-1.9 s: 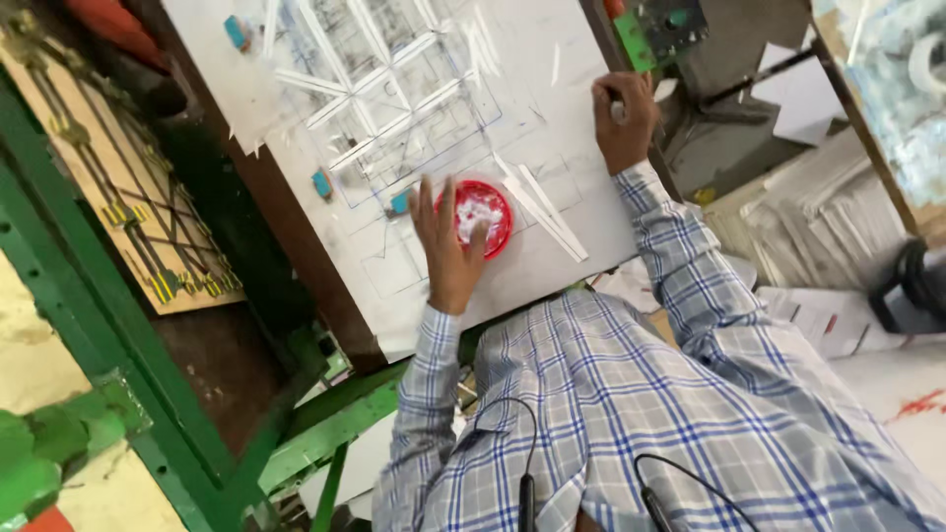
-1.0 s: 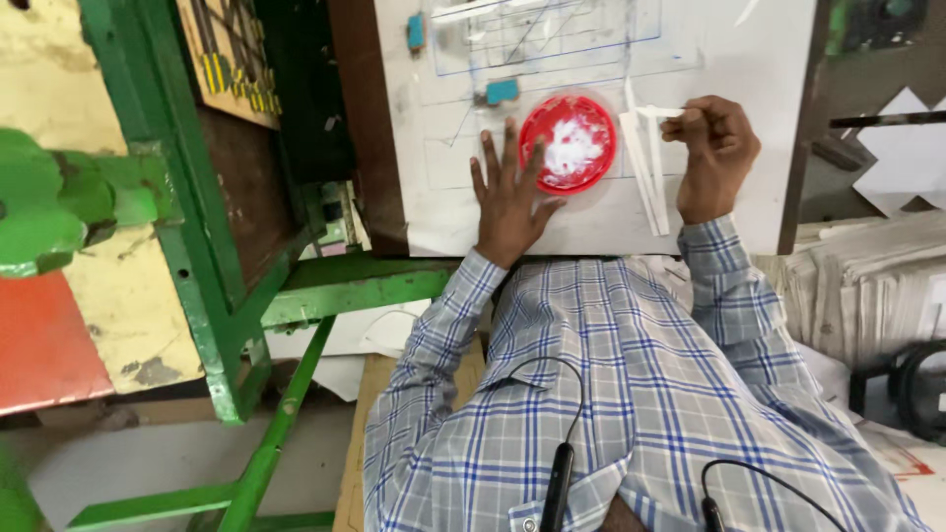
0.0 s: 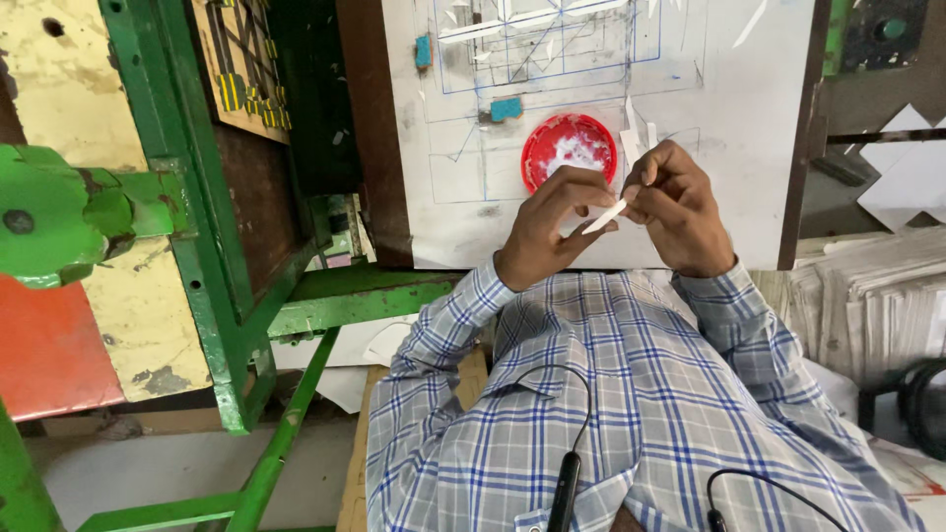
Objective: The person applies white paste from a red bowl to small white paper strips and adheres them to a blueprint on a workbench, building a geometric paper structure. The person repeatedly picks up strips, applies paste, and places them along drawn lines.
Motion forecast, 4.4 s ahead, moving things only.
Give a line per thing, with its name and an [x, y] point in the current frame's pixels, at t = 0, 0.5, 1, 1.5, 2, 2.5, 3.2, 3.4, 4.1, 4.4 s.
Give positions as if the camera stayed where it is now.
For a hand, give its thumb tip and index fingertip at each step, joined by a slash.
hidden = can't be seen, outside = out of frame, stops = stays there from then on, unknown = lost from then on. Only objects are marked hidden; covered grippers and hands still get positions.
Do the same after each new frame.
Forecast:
white paper strip: [605, 217] [607, 227] [619, 192] [614, 194] [587, 201] [612, 131] outside outside outside outside
left hand: [613, 229]/[608, 199] [618, 239]/[609, 222] [607, 211]/[587, 199] [607, 219]/[593, 185] [596, 209]/[580, 196] [580, 157]/[552, 114] outside outside outside outside
right hand: [638, 193]/[649, 181] [635, 200]/[654, 183] [632, 184]/[622, 171] [628, 184]/[625, 180] [604, 197]/[598, 188] [601, 146]/[600, 145] outside outside outside outside

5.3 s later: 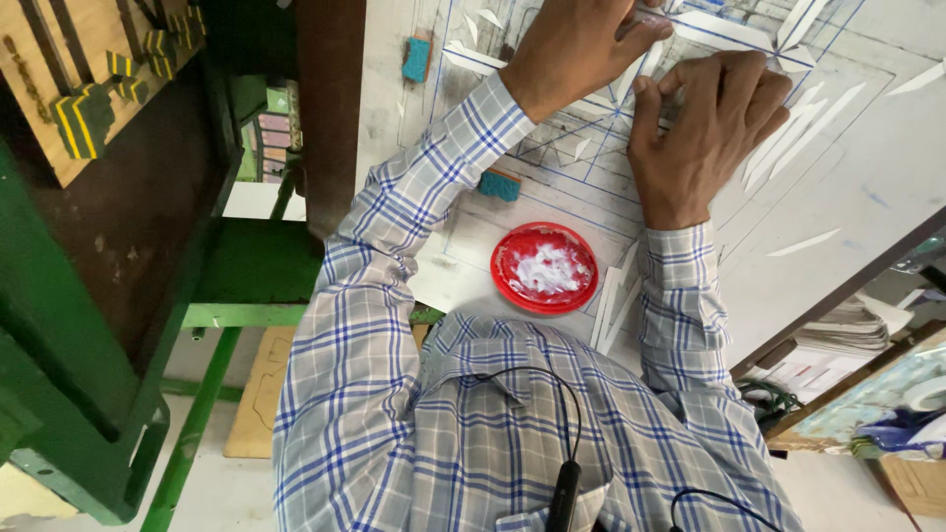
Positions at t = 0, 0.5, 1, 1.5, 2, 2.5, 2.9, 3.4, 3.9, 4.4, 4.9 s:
white paper strip: [649, 62] [648, 61] [652, 59] [648, 65] [648, 64] [650, 67] [652, 68] [651, 70] [614, 145] stops
left hand: [668, 31]/[645, 9] [665, 31]/[644, 11] [674, 25]/[656, 3] [678, 27]/outside [678, 29]/outside [674, 19]/outside [677, 23]/outside [679, 24]/outside [662, 11]/outside [439, 261]/[426, 208] [414, 318]/[402, 273]
right hand: [645, 90]/[676, 97] [642, 100]/[673, 98] [646, 99]/[675, 101] [655, 93]/[680, 102] [653, 93]/[676, 99] [651, 93]/[677, 100] [653, 92]/[677, 102] [653, 95]/[680, 101] [695, 111]/[710, 101] [688, 263]/[720, 242] [750, 313]/[757, 302]

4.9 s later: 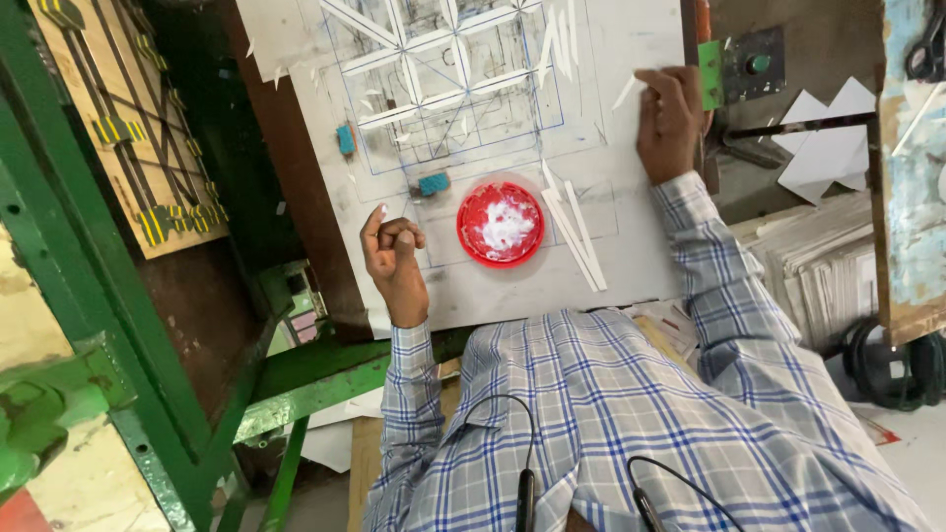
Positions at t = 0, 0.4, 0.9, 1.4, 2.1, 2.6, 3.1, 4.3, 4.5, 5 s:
white paper strip: [625, 92] [632, 84] [526, 269] [518, 304] [535, 287] [538, 267] [536, 251] [493, 208] [451, 172] [424, 123]
left hand: [407, 232]/[386, 208] [406, 250]/[386, 226] [496, 276]/[485, 242] [532, 306]/[533, 298] [530, 314]/[532, 312] [539, 288]/[521, 280] [541, 281]/[521, 250] [483, 210]/[451, 170] [446, 173]/[410, 140] [420, 111]/[374, 71]
right hand: [644, 95]/[635, 78] [641, 131]/[633, 114] [550, 256]/[545, 241] [542, 280]/[532, 271] [547, 269]/[541, 264] [542, 280]/[532, 271] [545, 244]/[545, 244] [497, 205]/[495, 198] [494, 188]/[489, 180] [459, 142]/[445, 135]

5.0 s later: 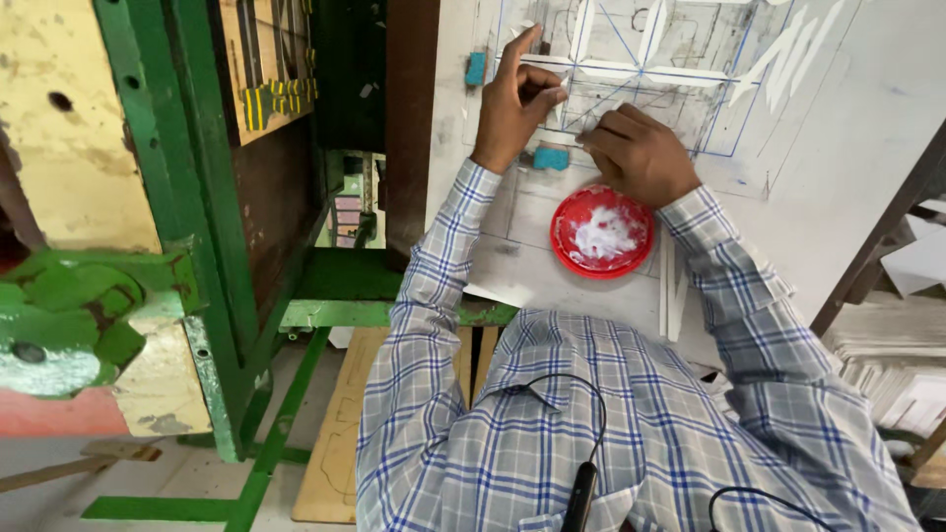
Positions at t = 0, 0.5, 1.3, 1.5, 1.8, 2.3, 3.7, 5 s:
left hand: [565, 92]/[536, 26] [564, 92]/[541, 36] [567, 94]/[548, 41] [567, 93]/[554, 43] [562, 88]/[558, 41] [560, 108]/[568, 35] [535, 196]/[520, 151] [508, 250]/[495, 214]
right hand: [596, 155]/[586, 142] [596, 155]/[566, 131] [595, 153]/[560, 126] [593, 151]/[563, 130] [594, 151]/[564, 127] [594, 151]/[560, 130] [786, 139]/[792, 112] [772, 150]/[737, 128]

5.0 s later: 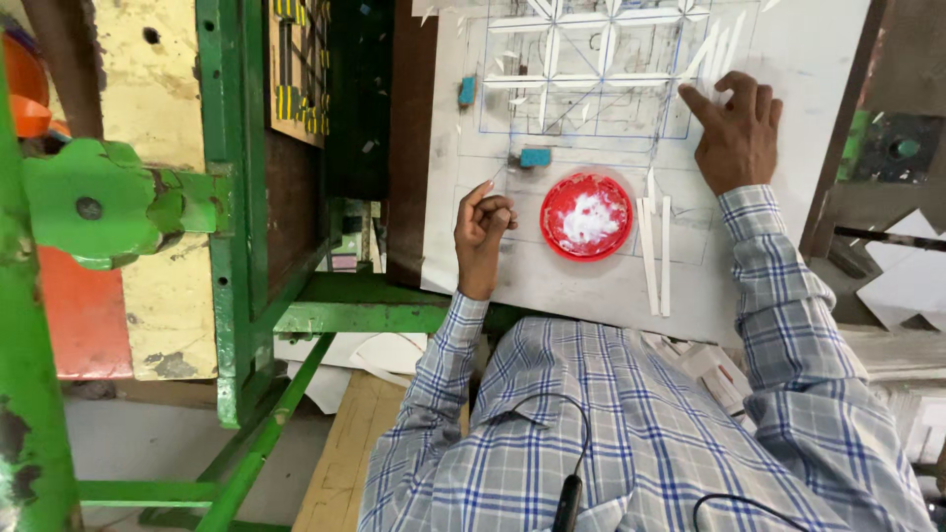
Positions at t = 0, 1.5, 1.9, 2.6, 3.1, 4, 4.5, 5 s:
white paper strip: hidden hidden hidden [696, 215] [600, 321] [604, 316] [601, 265] [583, 186]
left hand: [505, 213]/[491, 185] [522, 243]/[507, 213] [582, 262]/[563, 213] [574, 279]/[575, 245] [627, 322]/[616, 294] [596, 317]/[602, 311] [586, 286]/[581, 276] [560, 202]/[559, 162]

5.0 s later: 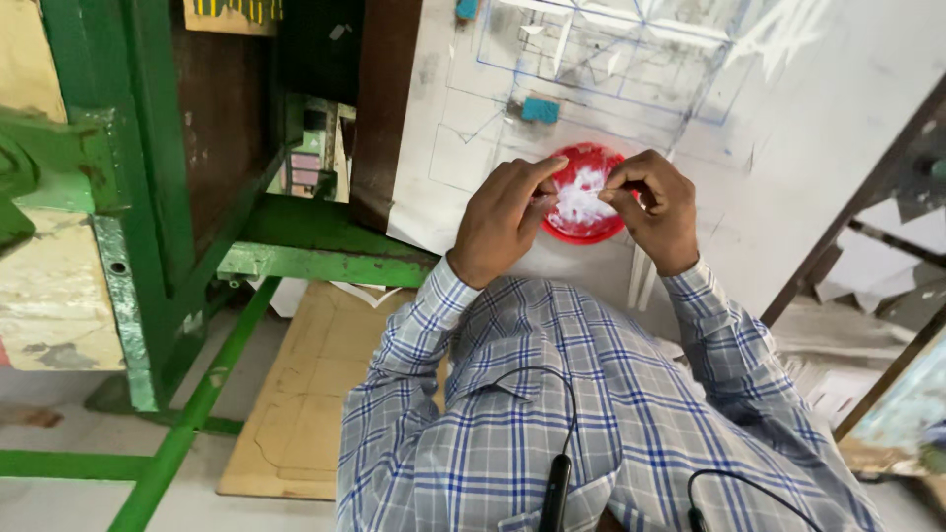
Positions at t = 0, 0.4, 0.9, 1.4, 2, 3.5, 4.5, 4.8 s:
white paper strip: [579, 192] [580, 23] [585, 1] [581, 1] outside stops
left hand: [550, 200]/[558, 159] [561, 50]/[515, 1] [577, 30]/outside [576, 31]/outside [576, 18]/outside [575, 27]/outside [580, 29]/outside [580, 27]/outside
right hand: [605, 190]/[612, 184] [633, 27]/outside [617, 37]/outside [609, 36]/outside [608, 28]/outside [611, 23]/outside [612, 11]/outside [611, 8]/outside

